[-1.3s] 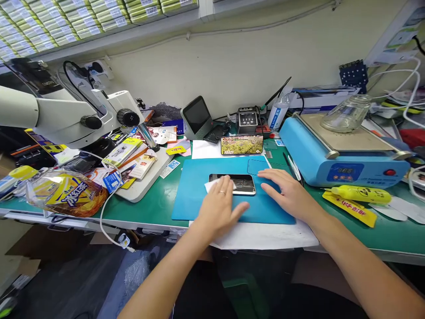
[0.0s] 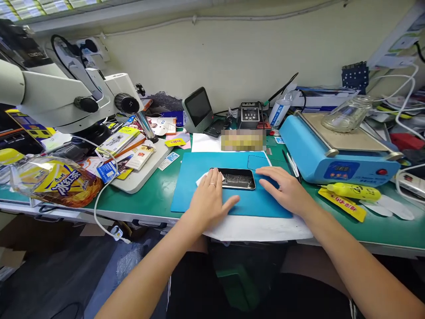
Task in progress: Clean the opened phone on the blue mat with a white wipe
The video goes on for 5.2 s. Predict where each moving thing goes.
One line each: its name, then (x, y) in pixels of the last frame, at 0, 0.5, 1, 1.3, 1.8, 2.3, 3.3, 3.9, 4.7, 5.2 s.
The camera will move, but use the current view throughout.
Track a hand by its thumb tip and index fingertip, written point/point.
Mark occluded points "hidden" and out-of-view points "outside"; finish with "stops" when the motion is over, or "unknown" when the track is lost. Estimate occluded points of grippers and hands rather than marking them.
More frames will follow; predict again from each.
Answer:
white wipe: (202, 179) (213, 183) (236, 189) (213, 173) (214, 177) (226, 185) (229, 199) hidden hidden hidden
clear glass screen protector with black border: (258, 162) (258, 162) (258, 162) (258, 162) (258, 162) (258, 162) (260, 165) (246, 179) (236, 185) (230, 178)
left hand: (241, 197)/(222, 174) (254, 208)/(235, 180) (290, 233)/(263, 190) (253, 194)/(233, 170) (250, 199)/(233, 173) (270, 217)/(248, 181) (216, 192)/(230, 190) (230, 201)/(235, 169) (221, 197)/(224, 166) (216, 186)/(219, 165)
right hand: (261, 181)/(254, 174) (263, 182)/(254, 176) (264, 181)/(256, 175) (263, 182)/(255, 176) (264, 183)/(256, 176) (263, 183)/(255, 175) (266, 173)/(261, 155) (275, 187)/(251, 173) (258, 201)/(252, 166) (246, 188)/(240, 170)

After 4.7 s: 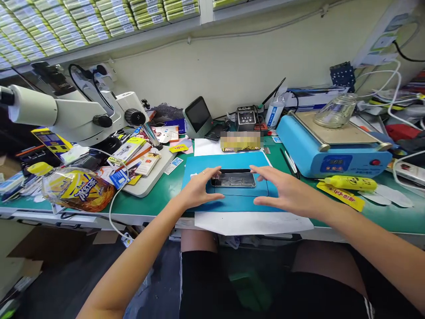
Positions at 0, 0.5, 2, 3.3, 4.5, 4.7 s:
white wipe: hidden hidden hidden (225, 176) (246, 180) (240, 178)
left hand: (223, 195)/(224, 166) (218, 185)/(219, 166) (219, 185)/(220, 171) (227, 181)/(228, 182) (238, 186)/(245, 184) (234, 184)/(240, 183)
right hand: (257, 196)/(250, 164) (246, 185)/(240, 169) (247, 186)/(249, 176) (247, 186)/(243, 169) (262, 174)/(249, 166) (261, 174)/(249, 166)

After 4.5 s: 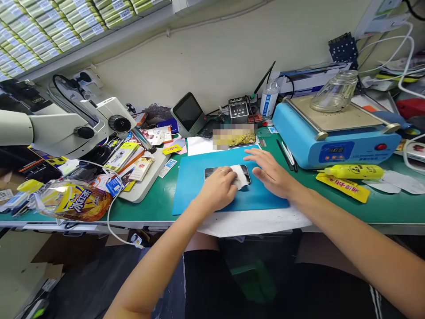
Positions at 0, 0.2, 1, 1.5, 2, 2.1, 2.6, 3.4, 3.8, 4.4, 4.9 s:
white wipe: (239, 176) (234, 175) (217, 173) (221, 174) (223, 175) (215, 171) (218, 170) (231, 173) (219, 173) (227, 170) (232, 168)
left hand: (232, 183)/(239, 180) (227, 182)/(234, 180) (211, 181)/(217, 178) (216, 181)/(221, 179) (219, 185)/(223, 181) (212, 179)/(217, 176) (214, 183)/(218, 177) (230, 187)/(233, 182) (216, 186)/(220, 180) (229, 185)/(230, 179) (233, 184)/(234, 179)

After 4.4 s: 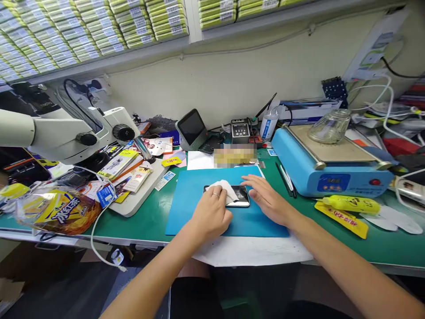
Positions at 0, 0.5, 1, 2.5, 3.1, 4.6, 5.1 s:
white wipe: (226, 190) (232, 188) (234, 193) (247, 201) (233, 188) (218, 191) (242, 199)
left hand: (227, 206)/(229, 199) (231, 205)/(233, 200) (229, 209)/(232, 204) (252, 221)/(249, 214) (239, 207)/(237, 199) (220, 205)/(219, 199) (243, 217)/(241, 207)

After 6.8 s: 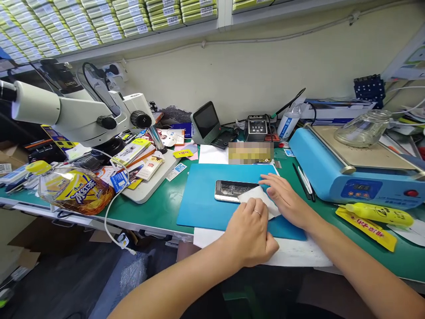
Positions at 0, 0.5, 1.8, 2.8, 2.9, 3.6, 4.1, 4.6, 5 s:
white wipe: (261, 199) (250, 185) (250, 187) (235, 186) (247, 188) (261, 195) (240, 186) (231, 188) (244, 193)
left hand: (271, 230)/(264, 212) (257, 207)/(253, 198) (261, 213)/(258, 205) (232, 199)/(235, 193) (244, 202)/(244, 195) (269, 217)/(265, 203) (244, 205)/(241, 197) (231, 203)/(230, 197) (248, 217)/(245, 203)
right hand: (267, 189)/(256, 185) (266, 190)/(256, 186) (260, 197)/(251, 183) (259, 196)/(249, 188) (259, 196)/(250, 188) (268, 192)/(254, 183) stops

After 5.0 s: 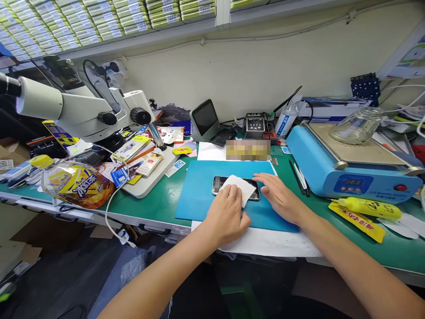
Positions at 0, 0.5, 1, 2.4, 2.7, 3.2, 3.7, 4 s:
white wipe: (240, 188) (247, 188) (228, 187) (235, 184) (236, 185) (240, 189) stops
left hand: (244, 210)/(242, 197) (262, 212)/(253, 197) (231, 206)/(230, 196) (237, 201)/(239, 189) (238, 201)/(241, 189) (239, 203)/(244, 197) stops
right hand: (260, 188)/(249, 180) (261, 188)/(250, 181) (259, 176)/(258, 178) (263, 165)/(258, 165) (264, 166)/(258, 165) (260, 159)/(256, 156) (262, 159)/(258, 157) (262, 159)/(257, 159)

